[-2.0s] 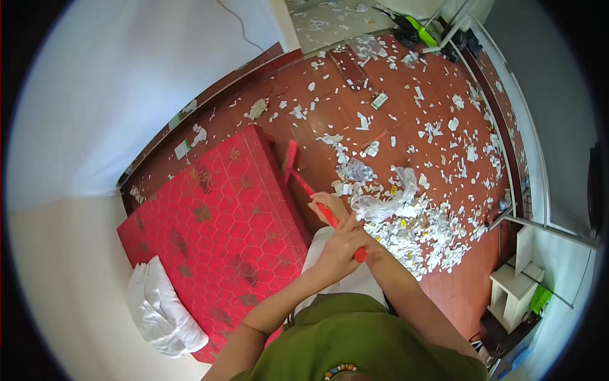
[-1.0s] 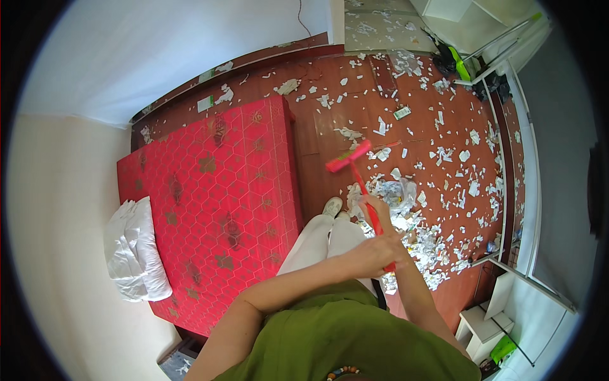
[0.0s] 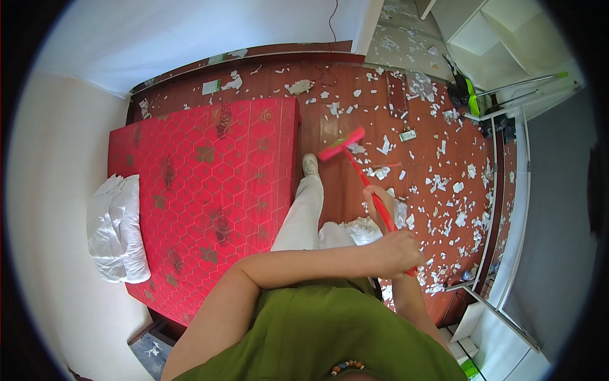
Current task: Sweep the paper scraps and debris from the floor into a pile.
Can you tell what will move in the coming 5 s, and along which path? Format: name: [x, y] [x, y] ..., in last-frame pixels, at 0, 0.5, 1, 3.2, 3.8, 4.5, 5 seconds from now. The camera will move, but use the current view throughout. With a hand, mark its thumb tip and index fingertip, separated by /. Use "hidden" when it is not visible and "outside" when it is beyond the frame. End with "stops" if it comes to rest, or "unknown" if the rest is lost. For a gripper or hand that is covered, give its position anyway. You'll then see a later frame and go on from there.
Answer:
red broom: [363, 176] [351, 104] [264, 45] [109, 77] [104, 102] [98, 100] [101, 97]
heap of white paper scraps: [145, 109] [145, 109] [145, 109] [145, 109] [145, 109] [123, 101] [115, 96]
left hand: [402, 268]/[407, 262] [392, 158]/[380, 157] [334, 54]/[328, 55] [117, 43]/[113, 50] [107, 74]/[106, 77] [96, 75]/[94, 77] [100, 74]/[98, 77]

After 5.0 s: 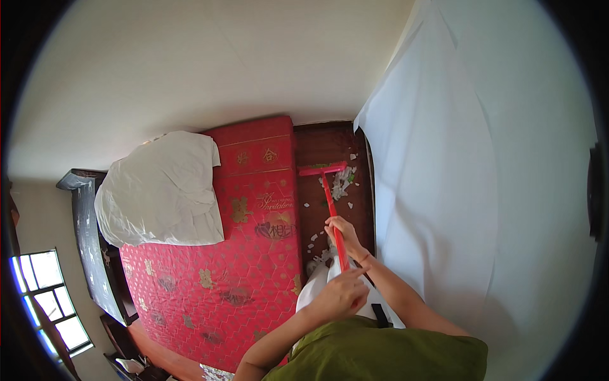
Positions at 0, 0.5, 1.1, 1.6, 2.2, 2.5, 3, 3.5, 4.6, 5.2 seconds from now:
red broom: [330, 200] [347, 183] [343, 194] [336, 218] [333, 263] [322, 249] [323, 282] [337, 315] [338, 349] [333, 364]
heap of white paper scraps: [343, 182] [347, 197] [347, 197] [347, 197] [338, 232] [338, 263] [338, 263] [338, 263] [338, 263] [335, 288]
left hand: [364, 290]/[354, 295] [367, 268]/[361, 272] [366, 286]/[359, 289] [358, 315]/[347, 320] [343, 347]/[331, 349] [349, 323]/[338, 328] [346, 358]/[339, 362] [367, 372]/[357, 379] outside outside
right hand: [326, 226]/[331, 228] [341, 206]/[342, 205] [334, 219]/[339, 221] [328, 241]/[332, 244] [323, 269]/[329, 271] [320, 258]/[325, 260] [319, 289]/[325, 289] [330, 325]/[338, 319] [326, 347]/[335, 348] [330, 359]/[335, 362]

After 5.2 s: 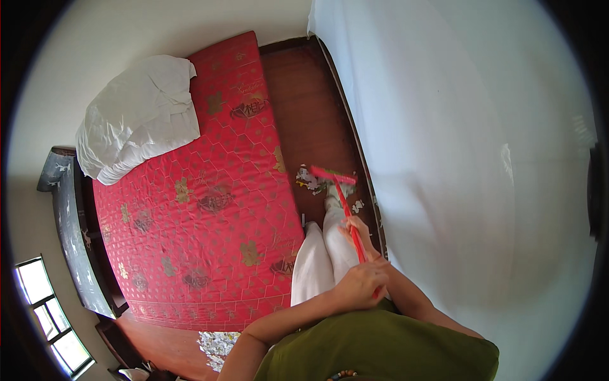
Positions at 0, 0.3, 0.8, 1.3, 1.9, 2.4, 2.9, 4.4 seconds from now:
red broom: [344, 202] [335, 206] [344, 229] [346, 241] [364, 266] [366, 264] [357, 266] [367, 321]
heap of white paper scraps: [325, 183] [334, 210] [334, 210] [334, 210] [365, 250] [355, 262] stops
left hand: [383, 284]/[375, 285] [378, 293]/[371, 297] [389, 297]/[381, 306] [398, 308]/[392, 315] [401, 337]/[392, 347] [388, 329]/[385, 333] [380, 331]/[373, 337] [384, 378]/outside
right hand: [339, 225]/[348, 226] [328, 231]/[340, 231] [340, 251]/[349, 248] [342, 259]/[348, 257] [353, 284]/[360, 283] [353, 272]/[357, 269] [347, 272]/[352, 270] [353, 324]/[361, 324]

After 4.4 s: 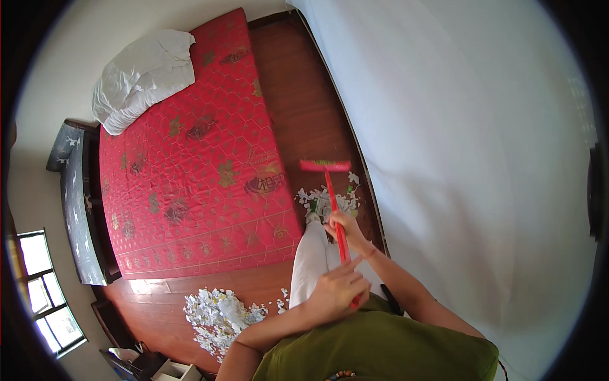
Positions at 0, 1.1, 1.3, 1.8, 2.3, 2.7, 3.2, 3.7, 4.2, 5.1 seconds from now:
red broom: [331, 194] [338, 215] [348, 233] [342, 203] [355, 237] [375, 229] [357, 245] [347, 259] [357, 278] [361, 305]
heap of white paper scraps: [328, 201] [328, 201] [339, 211] [364, 216] [364, 216] [364, 216] [358, 226] [355, 254] [352, 250] [340, 265]
left hand: [365, 283]/[354, 289] [376, 277]/[369, 287] [392, 300]/[383, 308] [393, 267]/[384, 267] [418, 312]/[408, 305] [432, 323]/[422, 320] [368, 343]/[368, 342] [345, 353]/[342, 351] [342, 364]/[340, 361] [349, 369]/[346, 367]
right hand: [326, 227]/[335, 225] [325, 241]/[334, 233] [340, 267]/[346, 257] [329, 218]/[334, 216] [352, 265]/[353, 262] [368, 256]/[369, 255] [351, 272]/[354, 271] [338, 274]/[342, 272] [346, 294]/[348, 294] [350, 306]/[352, 305]

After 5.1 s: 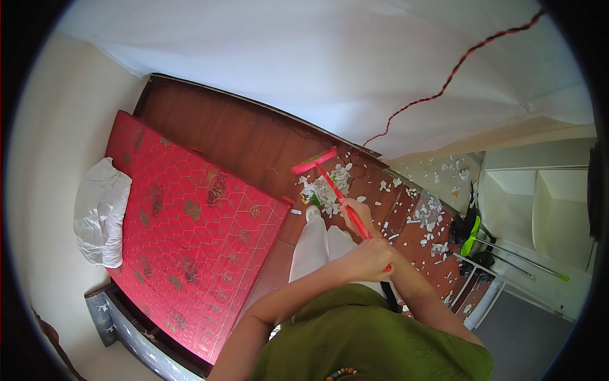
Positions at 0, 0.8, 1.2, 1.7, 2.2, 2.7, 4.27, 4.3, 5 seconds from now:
red broom: [336, 190] [345, 200] [350, 203] [309, 202] [328, 216] [331, 225] [367, 231] [367, 233] [337, 199]
heap of white paper scraps: [326, 189] [326, 189] [338, 197] [342, 201] [331, 201] [347, 198] [347, 198] [353, 201] [362, 207]
left hand: [388, 264]/[383, 263] [393, 275]/[389, 275] [388, 278]/[382, 279] [369, 275]/[362, 277] [376, 283]/[368, 286] [388, 276]/[381, 281] [395, 296]/[391, 298] [395, 300]/[390, 302] [367, 273]/[362, 274]
right hand: [342, 206]/[343, 204] [348, 217]/[349, 216] [347, 220]/[349, 219] [312, 220]/[317, 216] [335, 238]/[339, 235] [339, 238]/[341, 237] [356, 244]/[358, 245] [357, 246]/[359, 247] [330, 219]/[333, 218]

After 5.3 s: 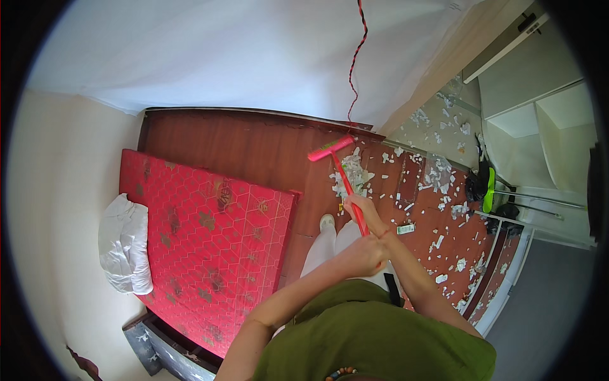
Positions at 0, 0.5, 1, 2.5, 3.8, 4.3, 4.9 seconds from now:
red broom: [346, 184] [393, 197] [423, 208] [372, 188] [369, 190] [379, 197] [396, 196]
red and black twisted cable: [353, 62] [353, 62] [353, 62] outside hidden hidden outside
heap of white paper scraps: [353, 175] [354, 177] [354, 177] [354, 177] [354, 177] [357, 178] [372, 182]
left hand: [381, 259]/[374, 261] [413, 294]/[428, 274] [355, 134]/[355, 132] unknown
right hand: [344, 207]/[347, 206] [390, 217]/[393, 219] [417, 214]/[421, 215] [375, 206]/[374, 204] [377, 213]/[374, 214] [370, 227]/[367, 227] [397, 196]/[395, 195]

